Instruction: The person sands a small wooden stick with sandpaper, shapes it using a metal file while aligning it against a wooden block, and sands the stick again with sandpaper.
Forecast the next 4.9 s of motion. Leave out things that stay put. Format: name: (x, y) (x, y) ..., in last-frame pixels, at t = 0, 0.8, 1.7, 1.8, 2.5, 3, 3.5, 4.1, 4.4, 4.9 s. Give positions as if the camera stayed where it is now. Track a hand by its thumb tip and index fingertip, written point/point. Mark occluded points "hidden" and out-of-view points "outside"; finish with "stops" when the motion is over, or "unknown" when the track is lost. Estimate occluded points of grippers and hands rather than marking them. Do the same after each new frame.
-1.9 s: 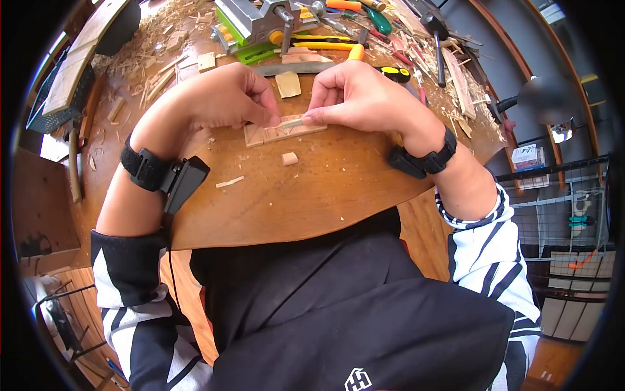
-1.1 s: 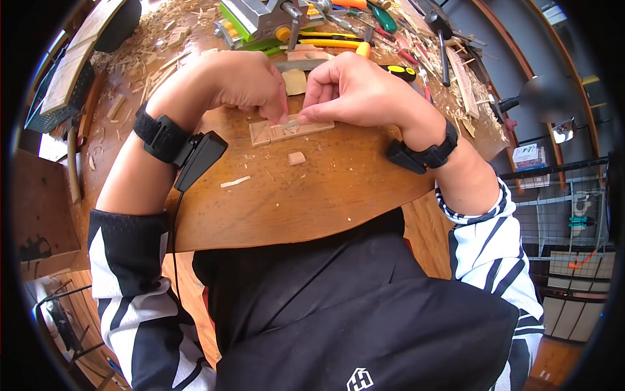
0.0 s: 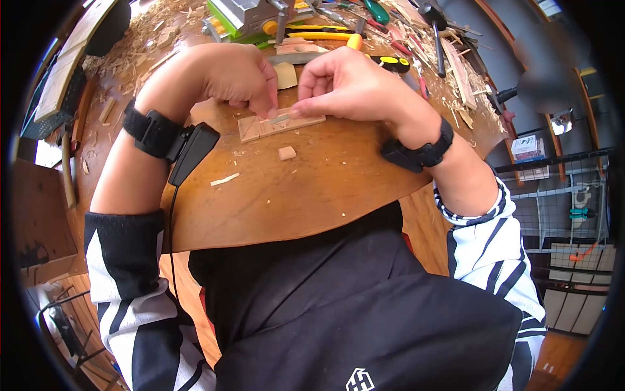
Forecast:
right hand: (299, 113)/(313, 106) (308, 113)/(320, 101) (304, 109)/(315, 100) (311, 107)/(321, 99) (309, 106)/(324, 99) (305, 104)/(324, 97) (302, 104)/(322, 98) (308, 102)/(325, 96) (313, 104)/(328, 93) (316, 105)/(333, 95)

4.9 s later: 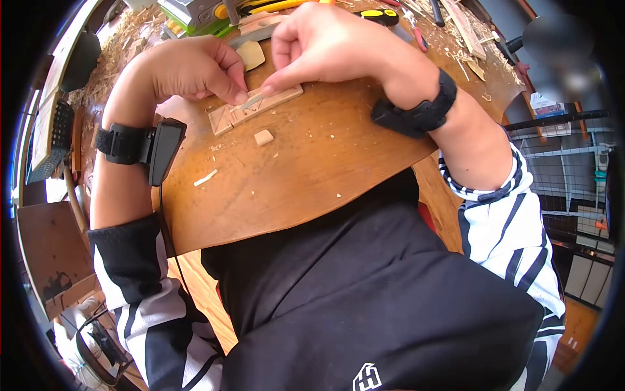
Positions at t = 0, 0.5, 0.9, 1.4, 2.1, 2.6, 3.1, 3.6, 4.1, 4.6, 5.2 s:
small flat metal file: (254, 100) (257, 99) (257, 100) (260, 97) (259, 99) (266, 93) (267, 93) (255, 102) (262, 95) (282, 59) (336, 99)
small tapered wooden stick: (239, 105) (243, 104) (245, 106) (242, 105) (244, 105) (247, 104) (246, 105) (245, 107) (244, 106) (331, 120) (327, 118)
left hand: (242, 104)/(230, 98) (243, 103)/(234, 97) (244, 104)/(235, 98) (246, 104)/(236, 98) (246, 104)/(237, 97) (245, 104)/(235, 95) (244, 104)/(234, 95) (247, 102)/(236, 94) (243, 105)/(233, 97) (245, 104)/(236, 98) (229, 64)/(225, 72)
right hand: (279, 85)/(300, 68) (280, 84)/(296, 67) (277, 82)/(296, 64) (278, 82)/(302, 65) (278, 88)/(301, 68) (285, 78)/(307, 63) (286, 77)/(309, 62) (276, 82)/(297, 66) (281, 80)/(302, 62) (299, 49)/(325, 39) (353, 123)/(360, 108)

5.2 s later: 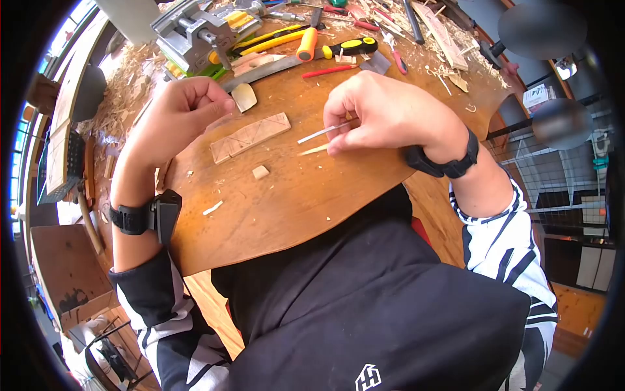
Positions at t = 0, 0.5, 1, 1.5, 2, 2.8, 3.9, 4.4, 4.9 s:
small flat metal file: (323, 132) (278, 94) (223, 55) (233, 52) (233, 50) (238, 53) (244, 56) (243, 85) (249, 107)
small tapered wooden stick: (316, 150) (251, 92) (211, 71) (215, 71) (213, 69) (216, 77) (228, 89) (236, 124) (243, 132)
left hand: (227, 105)/(224, 112) (211, 79)/(219, 85) (219, 81)/(218, 74) (214, 73)/(219, 76) (160, 62)/(172, 67) (189, 67)/(203, 68) (212, 80)/(227, 77) (216, 133)/(215, 132) (226, 137)/(220, 141)
right hand: (340, 152)/(346, 137) (272, 105)/(275, 104) (219, 74)/(224, 90) (224, 71)/(237, 95) (224, 67)/(245, 92) (231, 72)/(235, 78) (239, 82)/(244, 80) (250, 110)/(255, 104) (263, 122)/(270, 115)

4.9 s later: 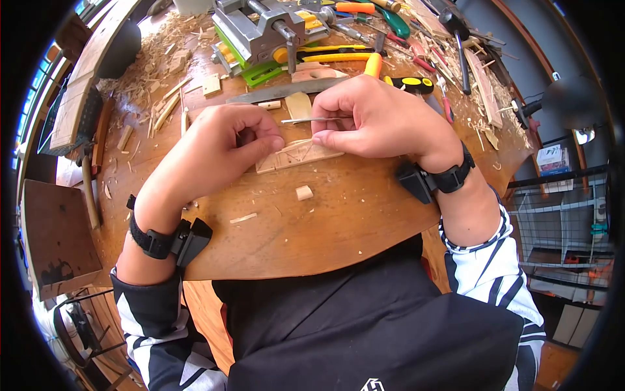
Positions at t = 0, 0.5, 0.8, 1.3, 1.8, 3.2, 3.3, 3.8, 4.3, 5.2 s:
small flat metal file: (310, 119) (313, 126) (319, 116) (332, 72) (327, 83) (314, 117) (312, 117) (311, 119) (309, 120) (307, 123)
small tapered wooden stick: (296, 143) (300, 146) (307, 136) (309, 90) (309, 103) (307, 139) (307, 140) (307, 141) stops
flat wooden block with pencil marks: (298, 155) (298, 155) (302, 153) (291, 139) (298, 140) (305, 157) stops
left hand: (278, 143)/(269, 145) (277, 145)/(266, 147) (282, 169)/(273, 148) (265, 148)/(266, 134) (271, 160)/(266, 145) (289, 139)/(275, 139) (293, 139)/(275, 139) (293, 141)/(274, 140) (290, 139)/(272, 139) (288, 146)/(273, 146)
right hand: (322, 139)/(329, 133) (325, 144)/(336, 140) (329, 135)/(339, 130) (335, 98)/(342, 93) (335, 107)/(343, 103) (328, 133)/(336, 125) (327, 134)/(335, 125) (325, 135)/(333, 127) stops

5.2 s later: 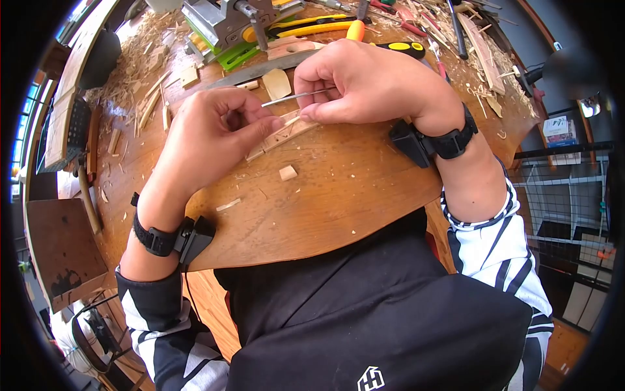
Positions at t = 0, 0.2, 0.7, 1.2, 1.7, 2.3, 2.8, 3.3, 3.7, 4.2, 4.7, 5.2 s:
small flat metal file: (290, 98) (291, 99) (306, 111) (310, 117) (308, 121) (305, 121) (306, 121) (300, 124) (291, 130) (289, 131) (288, 132) (303, 121)
small tapered wooden stick: (291, 121) (291, 122) (296, 125) (294, 126) (294, 129) (293, 131) (288, 132) (286, 134) (281, 137) stops
left hand: (273, 124)/(258, 126) (273, 125)/(257, 127) (275, 128)/(267, 129) (274, 129)/(263, 132) (274, 131)/(262, 134) (279, 134)/(286, 124) (269, 142)/(288, 127) (270, 144)/(286, 131) (268, 144)/(284, 132) (263, 145)/(278, 134) stops
right hand: (311, 111)/(318, 104) (310, 111)/(317, 104) (319, 101)/(327, 96) (328, 108)/(332, 101) (325, 113)/(330, 104) (323, 110)/(330, 101) (323, 112)/(331, 102) (316, 116)/(326, 106) (311, 119)/(325, 108) (308, 122)/(329, 109) (310, 121)/(329, 107) (320, 111)/(337, 102)

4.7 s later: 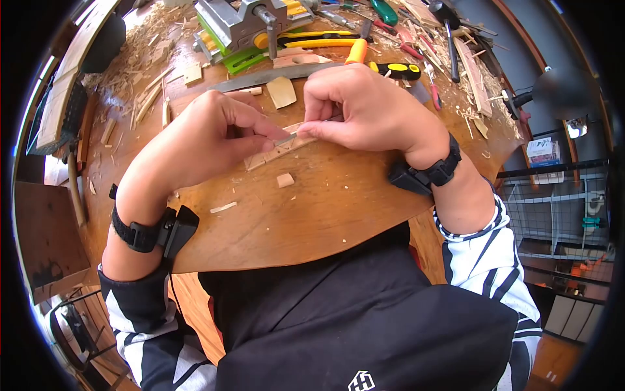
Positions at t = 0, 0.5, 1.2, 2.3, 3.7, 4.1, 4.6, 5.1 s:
small flat metal file: (288, 139) (303, 129) (292, 138) (304, 128) (281, 53) (245, 44) (248, 48) (251, 51)
small tapered wooden stick: (281, 143) (281, 143) hidden (293, 132) (252, 43) (228, 36) (238, 43) (243, 44)
left hand: (265, 150)/(280, 139) (263, 152)/(279, 140) (262, 151)/(279, 140) (275, 149)/(275, 145) (249, 68)/(261, 71) (219, 44)/(222, 40) (222, 45)/(227, 39) (232, 45)/(233, 40)
right hand: (310, 130)/(329, 118) (320, 122)/(337, 114) (310, 132)/(329, 121) (322, 122)/(337, 111) (306, 59)/(308, 54) (260, 55)/(263, 60) (264, 57)/(268, 63) (265, 53)/(268, 62)

